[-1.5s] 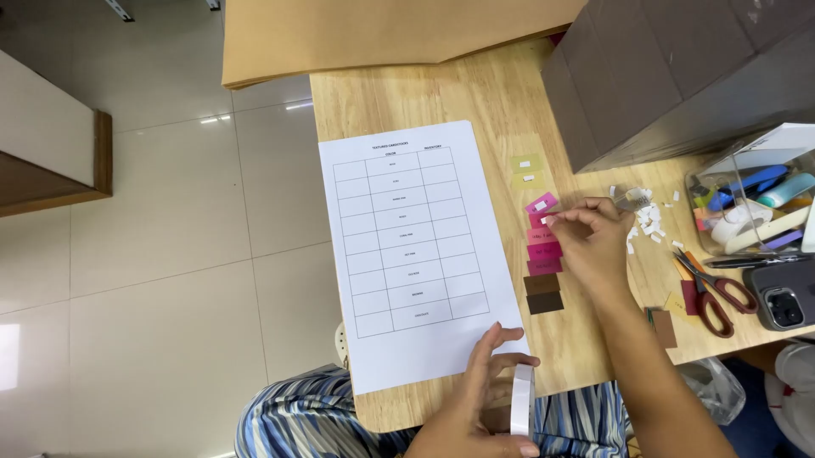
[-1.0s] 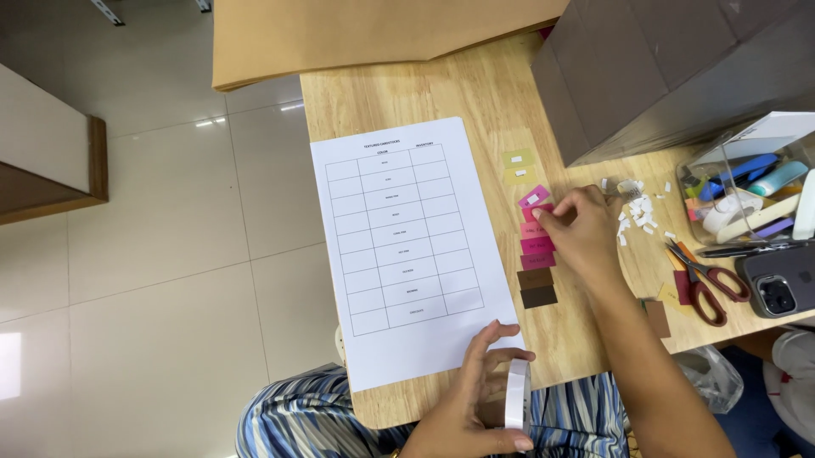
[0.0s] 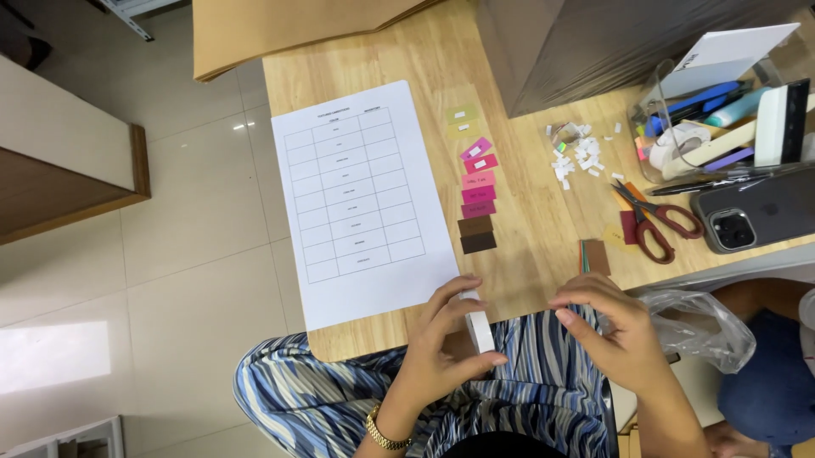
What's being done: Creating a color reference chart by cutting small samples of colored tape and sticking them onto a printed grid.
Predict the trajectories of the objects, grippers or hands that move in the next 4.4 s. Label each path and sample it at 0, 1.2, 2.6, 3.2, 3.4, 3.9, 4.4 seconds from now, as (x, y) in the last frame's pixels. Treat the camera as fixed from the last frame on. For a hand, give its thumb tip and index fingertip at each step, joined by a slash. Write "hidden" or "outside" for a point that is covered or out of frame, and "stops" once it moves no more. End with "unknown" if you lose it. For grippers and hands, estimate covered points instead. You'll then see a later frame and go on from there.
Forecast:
white tape roll: (475, 323) (507, 318) (528, 321) (533, 337) (523, 341) (499, 344) (508, 367)
red-handled scissors: (649, 219) (649, 219) (649, 219) (649, 219) (651, 212) (699, 226) (601, 358)
left hand: (505, 357)/(490, 307) (532, 341)/(529, 312) (547, 349)/(537, 302) (555, 379)/(538, 309) (542, 379)/(526, 306) (513, 376)/(500, 307) (521, 411)/(517, 326)
right hand: (560, 312)/(550, 305) (532, 339)/(535, 334) (553, 309)/(547, 313) (670, 241)/(664, 226) (667, 234)/(674, 207) (689, 229)/(719, 209) (603, 391)/(589, 356)

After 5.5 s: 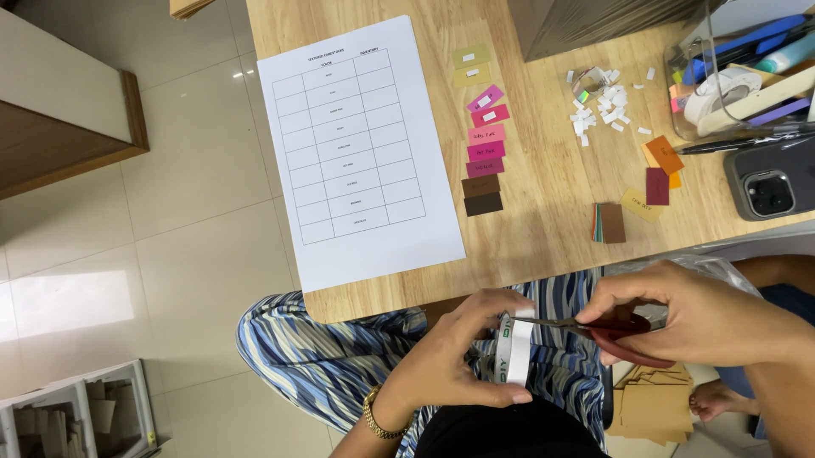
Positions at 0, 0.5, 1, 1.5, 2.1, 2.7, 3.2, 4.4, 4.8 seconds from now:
white tape roll: (512, 350) (506, 338) (503, 336) (504, 341) (502, 343) (511, 352) (516, 353) (481, 356) (481, 358)
red-handled scissors: (601, 332) (587, 318) (597, 330) (583, 327) (582, 323) (585, 334) (585, 330) (655, 188) (645, 189)
small white tape piece: (523, 313) (507, 293) (501, 291) (507, 300) (505, 301) (514, 288) (522, 293) (471, 264) (477, 266)
small white tape piece: hidden hidden hidden (514, 313) (524, 297) (527, 308) hidden hidden hidden
left hand: (528, 397)/(530, 307) (524, 377)/(513, 289) (522, 375)/(507, 289) (518, 382)/(508, 293) (516, 376)/(512, 294) (517, 392)/(517, 280) (524, 397)/(525, 282) (458, 366)/(471, 262) (470, 373)/(473, 265)
right hand: (599, 347)/(581, 332) (592, 349)/(580, 291) (604, 365)/(595, 313) (582, 360)/(564, 325) (586, 351)/(568, 307) (592, 359)/(569, 318) (592, 361)/(569, 318) (658, 206)/(659, 200) (508, 277)/(508, 274)

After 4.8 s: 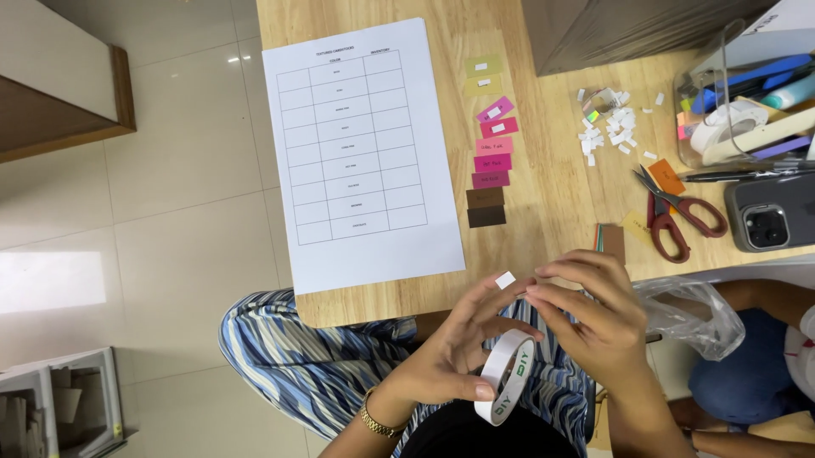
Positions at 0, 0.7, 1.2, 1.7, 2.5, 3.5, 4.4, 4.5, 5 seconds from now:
white tape roll: (506, 377) (410, 323) (405, 322) (412, 331) (412, 330) (419, 323) stops
raspberry red swatch: (499, 127) (499, 127) (499, 127) (498, 126) (481, 116) (473, 118) stops
small white tape piece: (498, 129) (498, 129) (498, 129) (498, 126) (480, 117) stops
small white tape piece: (504, 280) (407, 258) (402, 257) (406, 264) (406, 265) (423, 260) (480, 164) stops
left hand: (493, 392)/(499, 278) (402, 337)/(403, 256) (397, 333)/(401, 255) (396, 342)/(414, 261) (395, 341)/(413, 260) (425, 342)/(428, 251) (417, 325)/(440, 266) (418, 326)/(438, 266) (408, 324)/(431, 264)
right hand: (531, 292)/(532, 289) (495, 143)/(500, 144) (483, 141)/(495, 147) (514, 124)/(494, 105) (500, 141)/(486, 121) (433, 263)/(434, 255) (486, 165)/(492, 171) (485, 165)/(494, 173) (478, 161)/(497, 156)

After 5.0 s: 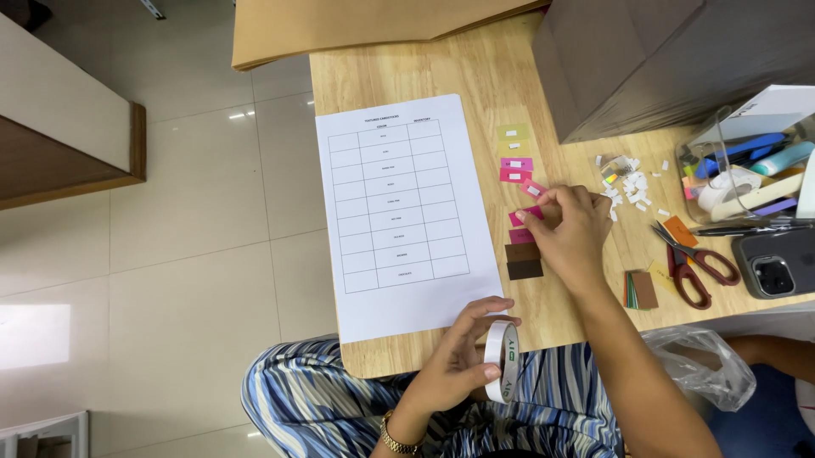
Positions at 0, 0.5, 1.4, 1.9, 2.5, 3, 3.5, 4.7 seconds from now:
white tape roll: (502, 361) (508, 375) (515, 377) (509, 380) (506, 381) (505, 383) (504, 381) hidden
raspberry red swatch: (514, 176) (514, 176) (520, 189) (527, 184) (523, 188) (523, 188) (523, 188) (532, 176)
light pink swatch: (535, 190) (540, 199) (533, 213) (533, 213) (528, 209) (518, 192) (519, 195) (533, 196)
magenta swatch: (525, 216) (534, 226) (534, 226) (534, 226) (529, 223) (521, 200) (524, 205) (536, 211)
small white tape piece: (514, 176) (514, 176) (521, 188) (529, 184) (529, 187) hidden hidden (533, 176)
small white tape piece: (530, 221) (535, 225) (535, 225) (535, 225) (532, 225) (522, 200) (527, 204) (537, 211)
left hand: (499, 366)/(507, 308) (505, 378)/(513, 318) (512, 377)/(516, 320) (505, 379)/(511, 323) (504, 381)/(512, 325) (504, 381)/(512, 324) (502, 377)/(510, 323) (505, 201)/(509, 172)
right hand: (522, 214)/(540, 210) (544, 211)/(538, 193) (519, 234)/(524, 193) (525, 216)/(530, 183) (521, 261)/(532, 203) (512, 230)/(518, 176) (514, 233)/(524, 179) (557, 203)/(532, 184)

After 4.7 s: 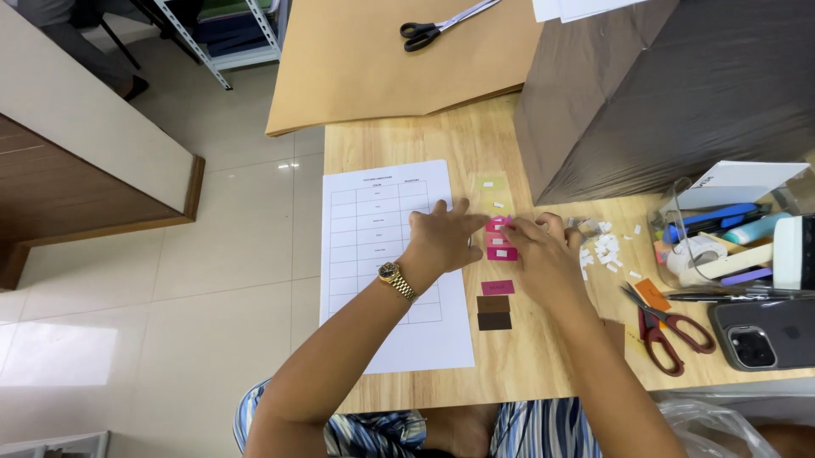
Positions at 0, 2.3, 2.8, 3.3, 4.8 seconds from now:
white tape roll: hidden (299, 385) (338, 371) (394, 358) (507, 454)
left hand: (472, 249)/(481, 223) (252, 375)/(283, 344) (313, 372)/(339, 324) (431, 387)/(383, 310) outside/(524, 437)

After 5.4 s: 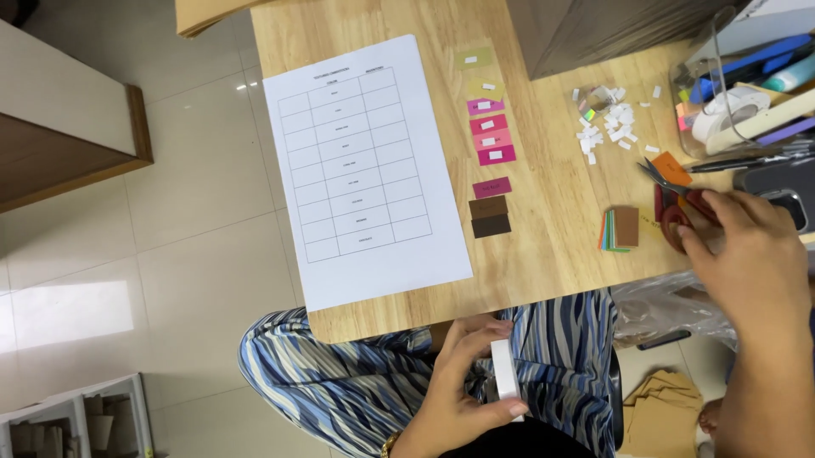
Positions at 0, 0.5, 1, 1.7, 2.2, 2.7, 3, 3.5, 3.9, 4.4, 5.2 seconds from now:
white tape roll: (503, 377) (482, 385) (492, 395) (501, 402) (497, 385) (493, 378) (497, 387) (498, 390) (490, 389) (483, 373) (460, 355)
red-handled scissors: (681, 204) (716, 202) (595, 369) (579, 362) (567, 349) (582, 364) (570, 366) (567, 356) (577, 358) (567, 239) (553, 235)
small white tape piece: hidden hidden hidden (512, 360) (473, 323) (469, 323) (478, 330) (479, 331) (464, 326) (458, 318) (440, 311)
small white tape piece: hidden hidden hidden hidden hidden hidden (506, 348) (506, 349) (494, 346) (483, 334) (493, 286)
left hand: (527, 403)/(513, 335) (498, 404)/(490, 333) (509, 422)/(506, 342) (522, 440)/(524, 355) (511, 395)/(480, 316) (507, 391)/(475, 314) (515, 402)/(487, 321) (515, 408)/(488, 322) (502, 400)/(472, 317) (498, 388)/(465, 310) (487, 377)/(449, 305)
right hand: (690, 226)/(706, 197) (710, 224)/(731, 183) (602, 395)/(578, 359) (582, 377)/(564, 364) (578, 366)/(560, 342) (589, 391)/(571, 358) (573, 391)/(557, 361) (572, 376)/(556, 358) (585, 381)/(562, 348) (568, 261)/(579, 243) (502, 287)/(502, 283)

